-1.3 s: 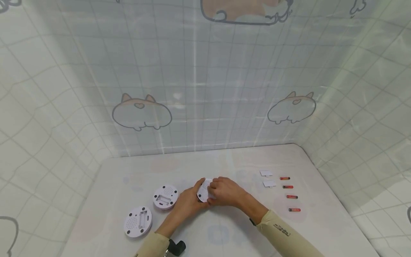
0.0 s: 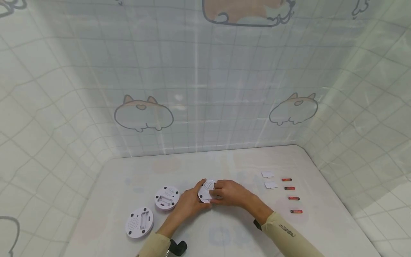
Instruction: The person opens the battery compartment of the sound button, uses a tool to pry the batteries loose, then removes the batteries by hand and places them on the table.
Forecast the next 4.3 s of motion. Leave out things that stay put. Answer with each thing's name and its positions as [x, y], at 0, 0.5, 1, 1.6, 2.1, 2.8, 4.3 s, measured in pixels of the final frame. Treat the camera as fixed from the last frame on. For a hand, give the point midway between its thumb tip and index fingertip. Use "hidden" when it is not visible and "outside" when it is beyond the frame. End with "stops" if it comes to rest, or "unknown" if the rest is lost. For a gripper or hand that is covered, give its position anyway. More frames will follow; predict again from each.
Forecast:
white battery cover: [207, 197] [207, 197] [217, 193] [254, 194] [271, 196] [272, 197] hidden
yellow-handled screwdriver: hidden hidden hidden [253, 206] [253, 206] [253, 206] [252, 197]
right hand: [206, 202] [206, 203] [215, 198] [249, 199] [272, 203] [273, 204] [248, 201]

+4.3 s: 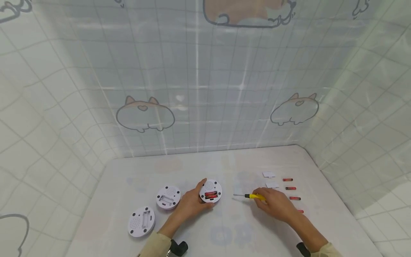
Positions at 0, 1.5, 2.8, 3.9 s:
yellow-handled screwdriver: [253, 196] [231, 190] [234, 187] [235, 188]
right hand: [250, 201] [226, 195] [229, 191] [229, 191]

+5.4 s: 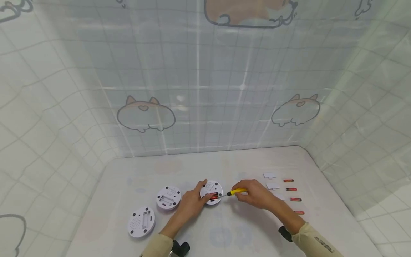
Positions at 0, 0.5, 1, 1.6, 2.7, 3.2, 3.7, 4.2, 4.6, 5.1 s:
yellow-handled screwdriver: [234, 192] [234, 192] [232, 192] [227, 196] [235, 192] [236, 192] [237, 193] [240, 191] [251, 190] [256, 196]
right hand: [229, 195] [229, 195] [226, 197] [223, 200] [229, 195] [229, 194] [230, 196] [234, 194] [247, 194] [253, 200]

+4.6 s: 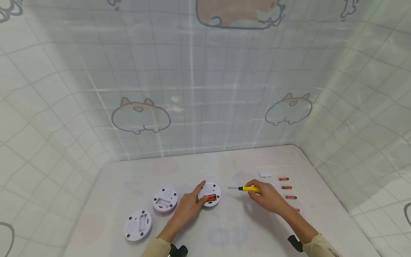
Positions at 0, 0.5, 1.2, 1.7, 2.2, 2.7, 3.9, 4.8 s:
yellow-handled screwdriver: [247, 188] [251, 197] [252, 203] [252, 205] [252, 205] [251, 202] stops
red and black battery: [211, 196] [211, 196] [211, 196] [211, 196] [211, 196] [211, 196] [211, 195] [230, 194]
right hand: [242, 193] [249, 199] [249, 207] [248, 210] [247, 208] [232, 195] [209, 198] [229, 197]

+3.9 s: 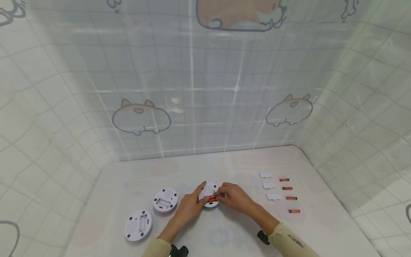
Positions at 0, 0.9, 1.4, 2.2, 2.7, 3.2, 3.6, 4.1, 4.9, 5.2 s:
red and black battery: [212, 196] [230, 195] [269, 209] [298, 225] stops
red and black battery: [212, 200] [212, 200] [212, 200] [212, 200] [212, 200] [212, 200] [212, 200] [211, 201] [254, 181] [269, 177]
right hand: [210, 199] [229, 198] [270, 212] [299, 228] [298, 226] [250, 206] [215, 205] [208, 205] [252, 184] [268, 178]

